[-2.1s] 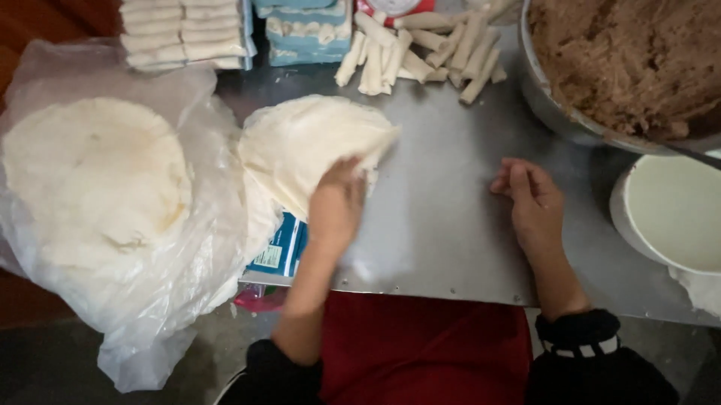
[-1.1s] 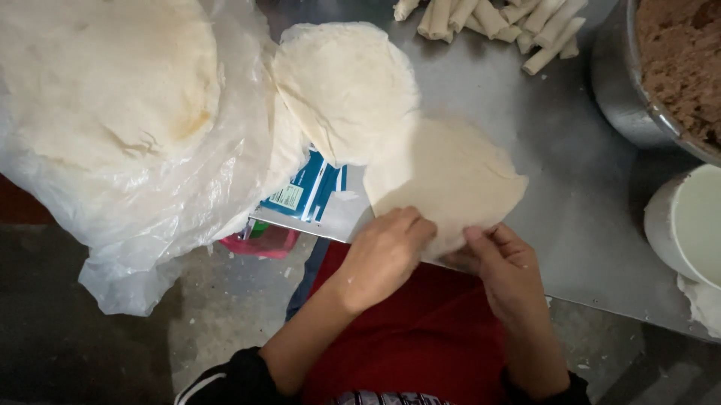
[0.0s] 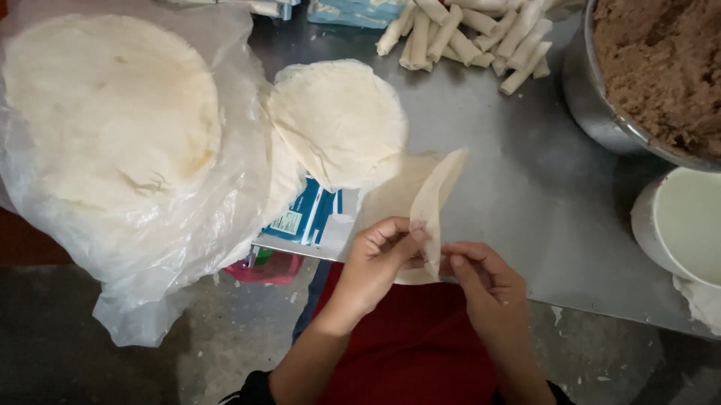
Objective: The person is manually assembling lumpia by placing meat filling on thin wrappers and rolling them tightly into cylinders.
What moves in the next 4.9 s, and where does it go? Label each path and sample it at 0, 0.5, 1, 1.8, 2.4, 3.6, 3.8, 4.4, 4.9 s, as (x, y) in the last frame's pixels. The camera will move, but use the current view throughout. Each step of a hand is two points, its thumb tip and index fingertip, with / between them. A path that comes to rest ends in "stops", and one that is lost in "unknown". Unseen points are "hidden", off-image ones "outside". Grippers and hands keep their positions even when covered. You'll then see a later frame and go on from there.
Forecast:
thin round lumpia wrapper: (415, 211) (422, 209) (420, 216) (421, 248) (390, 272) (461, 225) (444, 231) (476, 219) (479, 223)
thin round lumpia wrapper: hidden hidden hidden hidden (472, 137) (352, 130) stops
left hand: (422, 234)/(430, 237) (455, 269)/(451, 271) (440, 262)/(442, 261) (438, 266)/(454, 244) (388, 278)/(397, 270) (488, 296)/(516, 264) (476, 284)/(451, 243) (481, 282)/(484, 237) (471, 281)/(468, 225)
right hand: (456, 258)/(445, 251) (460, 257)/(450, 258) (458, 255)/(467, 222) (468, 250)/(480, 213) (512, 236)/(488, 184) (587, 244)/(593, 216) (634, 251)/(648, 225) (507, 209)/(509, 180) (549, 168)/(551, 177)

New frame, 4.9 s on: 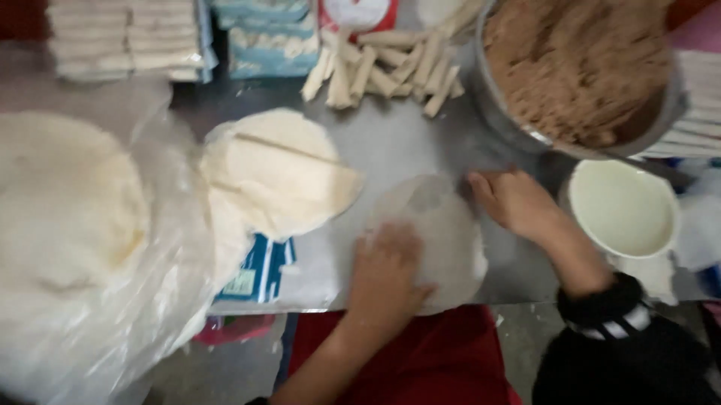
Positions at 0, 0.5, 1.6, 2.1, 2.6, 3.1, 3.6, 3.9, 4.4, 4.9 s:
thin round lumpia wrapper: (428, 239) (428, 239) (428, 239) (428, 239) (427, 226) (421, 226) (419, 223) (407, 222) (427, 221) (429, 220)
metal fork: (636, 163) outside (461, 270) (470, 266) (598, 123) (628, 147) stops
left hand: (432, 292)/(418, 239) (436, 302)/(401, 222) (440, 311)/(388, 220) (439, 309)/(386, 222) (417, 241)/(412, 244) (400, 270)/(409, 270) (380, 262)/(386, 263) (368, 274)/(378, 258) (409, 272)/(417, 255) (410, 233)/(417, 223)
right hand: (479, 172)/(483, 179) outside (515, 272)/(489, 264) (523, 285)/(495, 274) (536, 176)/(521, 179) (447, 280)/(436, 272) (476, 257)/(457, 253) (433, 264)/(425, 253) (431, 271)/(418, 256) (431, 234)/(427, 235)

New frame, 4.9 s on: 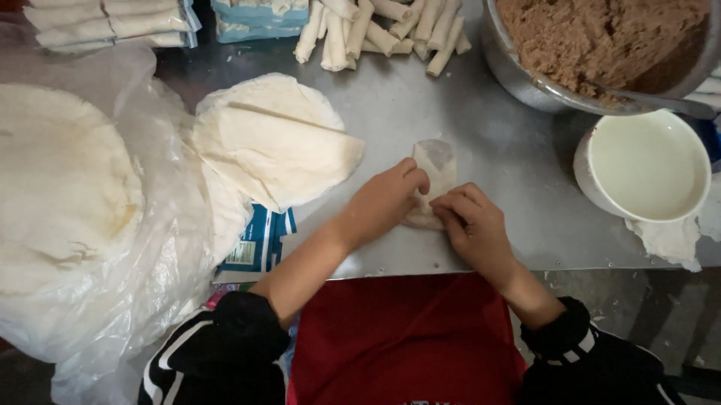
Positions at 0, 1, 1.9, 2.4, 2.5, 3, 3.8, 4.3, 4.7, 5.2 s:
thin round lumpia wrapper: (431, 191) (432, 180) (436, 167) (452, 156) (457, 150) (449, 160) (390, 10) stops
thin round lumpia wrapper: (279, 149) (279, 149) (279, 149) (279, 149) (279, 149) (279, 149) (324, 130) (374, 190) (383, 197) (389, 195)
left hand: (414, 206)/(420, 194) (410, 198)/(417, 196) (424, 167)/(424, 173) (431, 161)/(441, 147) (430, 166)/(445, 142) (453, 158)/(450, 155) (305, 123)/(313, 110) (302, 171)/(305, 165) (341, 185)/(345, 173) (367, 197)/(366, 186)
right hand: (434, 206)/(430, 206) (435, 206)/(432, 201) (435, 179)/(433, 174) (454, 152)/(451, 147) (464, 144)/(460, 139) (448, 162)/(455, 147) (455, 158)/(457, 137) (455, 169)/(469, 136) (379, 202)/(376, 181) (387, 207)/(377, 207)

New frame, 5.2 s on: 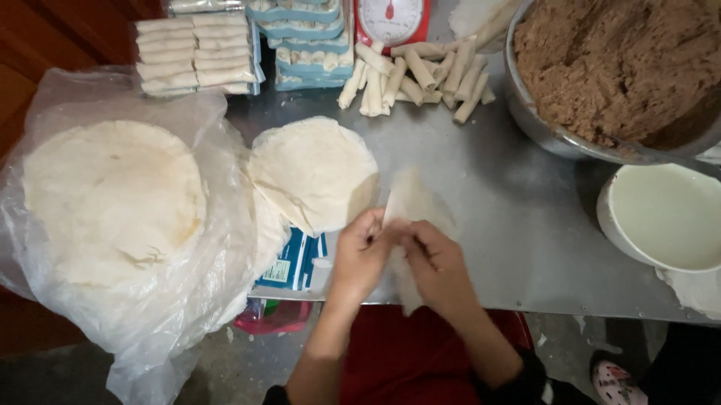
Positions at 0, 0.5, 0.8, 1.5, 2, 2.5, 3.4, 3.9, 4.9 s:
thin round lumpia wrapper: (415, 225) (424, 235) (410, 251) (464, 241) (530, 267) (474, 228) (445, 246) stops
thin round lumpia wrapper: hidden hidden hidden (397, 251) (282, 153) (280, 163) stops
metal fork: (670, 156) (670, 156) (670, 156) (670, 156) (670, 156) (670, 156) (670, 156) outside (496, 261)
left hand: (394, 225)/(393, 215) (362, 234)/(377, 233) (420, 264)/(407, 222) (368, 211)/(387, 212) (293, 192)/(285, 148) (442, 269)/(466, 256) (417, 301)/(423, 288) (420, 305)/(425, 296) (433, 289)/(423, 305)
right hand: (412, 235)/(402, 236) (461, 220)/(456, 217) (431, 264)/(409, 246) (529, 203)/(521, 224) (541, 227)/(532, 246) (569, 242)/(589, 194) (510, 171)/(508, 177) outside (531, 267)/(511, 262)

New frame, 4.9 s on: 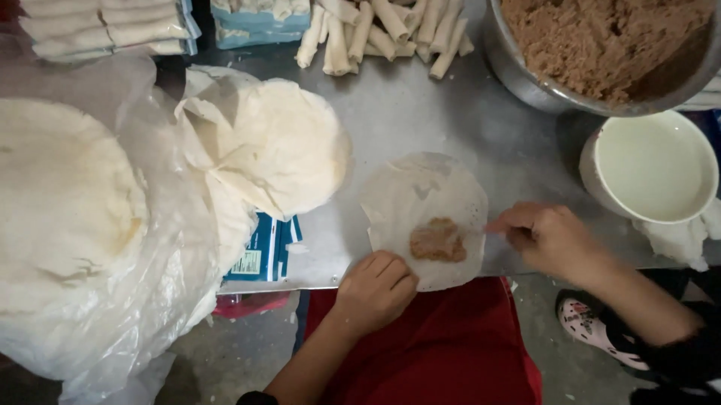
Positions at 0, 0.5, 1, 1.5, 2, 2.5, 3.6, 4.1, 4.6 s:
thin round lumpia wrapper: (426, 220) (436, 202) (425, 207) (426, 202) (433, 196) (434, 187) (432, 161) (416, 170) outside
thin round lumpia wrapper: (229, 135) (229, 135) (229, 135) (229, 135) (229, 135) (229, 135) (229, 135) (229, 135) (257, 148)
metal fork: (475, 231) (613, 82) (650, 112) stops
left hand: (413, 269)/(404, 287) (431, 198)/(426, 186) (423, 254)/(423, 248) (395, 231)/(397, 233) (419, 206)/(422, 199) (418, 184)/(424, 187) (435, 191)/(426, 150) (418, 154)/(422, 163) (339, 145)/(320, 126)
right hand: (510, 234)/(491, 230) (652, 90)/(650, 91) (457, 254)/(446, 242) (477, 232)/(465, 228) (446, 208)/(440, 201) (451, 183)/(452, 188) (479, 142)/(466, 148) (437, 177)/(439, 163) (460, 164)/(476, 141)

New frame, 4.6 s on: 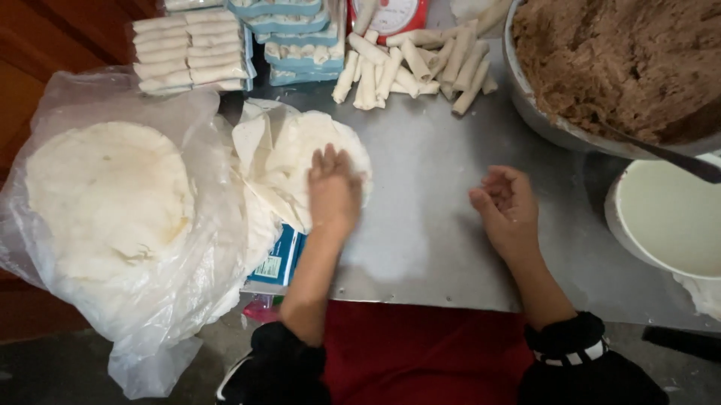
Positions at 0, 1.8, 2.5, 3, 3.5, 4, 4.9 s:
thin round lumpia wrapper: (291, 166) (430, 241) (430, 241) (430, 241) (430, 241) (440, 226) (438, 226)
metal fork: (665, 154) (665, 154) (698, 115) (608, 185) (479, 272) (635, 127) (660, 165)
left hand: (363, 167)/(348, 150) (407, 294)/(407, 294) (415, 302)/(414, 297) (414, 297)/(411, 298) (417, 294)/(409, 302) (429, 232)/(424, 239) (405, 256)/(406, 256)
right hand: (476, 192)/(495, 170) (516, 171)/(497, 148) outside/(690, 95) (667, 228)/(642, 209) (532, 280)/(503, 273) (604, 191)/(625, 173) (495, 261)/(478, 253)

